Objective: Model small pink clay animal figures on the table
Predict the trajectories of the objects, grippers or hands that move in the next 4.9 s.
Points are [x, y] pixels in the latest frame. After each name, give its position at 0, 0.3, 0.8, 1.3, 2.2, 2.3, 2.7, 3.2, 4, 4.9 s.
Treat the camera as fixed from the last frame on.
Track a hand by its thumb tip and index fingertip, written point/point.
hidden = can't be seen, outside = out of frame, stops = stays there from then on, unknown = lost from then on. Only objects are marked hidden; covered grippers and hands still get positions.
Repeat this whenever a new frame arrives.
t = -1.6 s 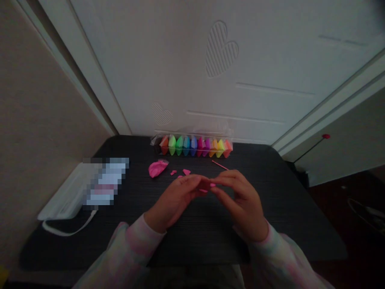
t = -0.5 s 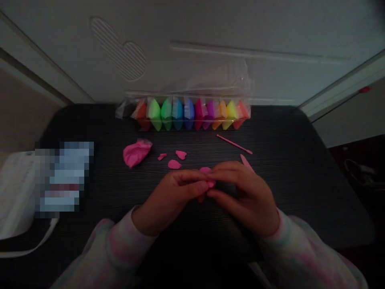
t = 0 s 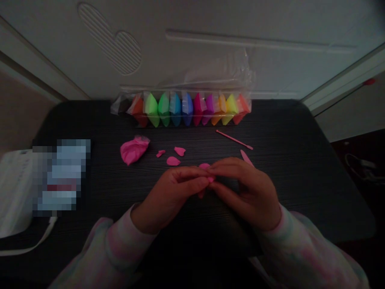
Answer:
pink clay ear piece: [211, 180] [211, 179] [212, 179] [212, 179] [212, 178] [211, 178] [211, 176] [212, 174] [211, 175] [203, 172]
flat teardrop of pink clay: [173, 161] [173, 161] [173, 161] [173, 161] [173, 161] [173, 161] [173, 161] [173, 161] [173, 161] [193, 169]
left hand: [212, 181]/[217, 181] [212, 179]/[217, 180] [211, 181]/[215, 183] [211, 179]/[215, 184] [210, 178]/[213, 180] [211, 178]/[213, 180] [210, 175]/[215, 178] [207, 176]/[212, 175] [200, 175]/[206, 168] [195, 173]/[195, 158]
right hand: [212, 184]/[206, 176] [212, 185]/[206, 176] [212, 185]/[206, 178] [211, 184]/[206, 179] [213, 182]/[207, 178] [213, 183]/[207, 179] [213, 181]/[206, 175] [214, 179]/[210, 175] [215, 181]/[209, 176] [206, 173]/[203, 171]

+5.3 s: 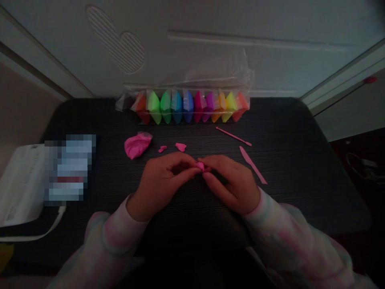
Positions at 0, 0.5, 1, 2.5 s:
pink clay ear piece: [200, 166] [208, 173] [220, 156] [223, 140]
tiny pink clay bit: hidden hidden [183, 155] [174, 149]
left hand: [202, 170]/[201, 169] [203, 177]/[200, 165] [190, 159]/[189, 152] [183, 148]/[183, 136]
right hand: [204, 176]/[197, 167] [203, 179]/[203, 179] [226, 159]/[220, 154] [224, 140]/[218, 124]

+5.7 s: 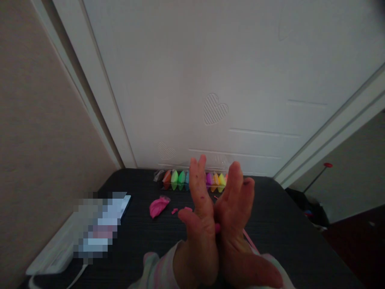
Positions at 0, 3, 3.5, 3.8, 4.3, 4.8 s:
left hand: [164, 216]/[191, 163] [214, 177]/[212, 155] [184, 238]/[210, 168] [203, 232]/[216, 175] [193, 175]/[211, 172] [188, 167]/[214, 166]

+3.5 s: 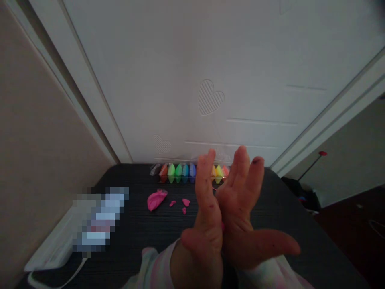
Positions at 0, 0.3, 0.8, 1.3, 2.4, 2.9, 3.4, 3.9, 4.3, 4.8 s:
pink clay ear piece: hidden hidden [199, 189] [197, 193] [232, 195] [234, 196] [229, 194] [230, 191] [231, 189] [233, 187]
left hand: [172, 231]/[203, 158] [193, 223]/[210, 164] [188, 168]/[206, 163] [182, 158]/[208, 157] [234, 197]/[242, 193] [232, 192]/[236, 195] [229, 193]/[232, 195] [231, 191]/[235, 191] [229, 189]/[234, 189] [224, 187]/[234, 182]

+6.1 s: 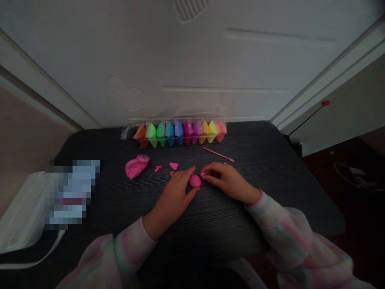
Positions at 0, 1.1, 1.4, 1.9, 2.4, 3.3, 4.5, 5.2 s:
left hand: [197, 189]/[196, 169] [200, 191]/[194, 165] [200, 192]/[195, 166] [202, 194]/[194, 165] [201, 194]/[194, 165] [201, 193]/[194, 164] [200, 191]/[192, 164] [179, 175]/[183, 169]
right hand: [203, 178]/[200, 176] [204, 179]/[201, 176] [205, 180]/[201, 177] [205, 180]/[202, 178] [207, 184]/[201, 166] [208, 180]/[203, 173] [207, 177]/[204, 174] [210, 171]/[206, 166]

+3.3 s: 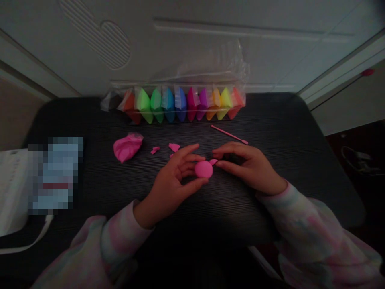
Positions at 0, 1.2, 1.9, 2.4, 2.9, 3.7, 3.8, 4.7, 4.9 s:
pink clay ear piece: [213, 162] [211, 160] [204, 163] stops
tiny pink clay bit: hidden hidden hidden [168, 160] [172, 157] hidden hidden [162, 149] [180, 161]
small knobbly pink clay scrap: [155, 150] [155, 150] [155, 150] [155, 150] [155, 150] [155, 150] [155, 150] [163, 148] [181, 160]
left hand: [207, 182]/[199, 147] [206, 180]/[196, 146] [180, 160]/[185, 152] [166, 162]/[172, 160] [177, 159]/[180, 150] [182, 158]/[188, 146] [183, 169]/[190, 147] [165, 153]/[163, 151] [180, 164]/[179, 163]
right hand: [216, 166]/[211, 157] [215, 163]/[211, 159] [219, 156]/[214, 149] [200, 180]/[194, 155] [193, 177]/[196, 154] [207, 169]/[202, 142] [213, 176]/[202, 142] [196, 159]/[192, 148] [185, 164]/[181, 157]

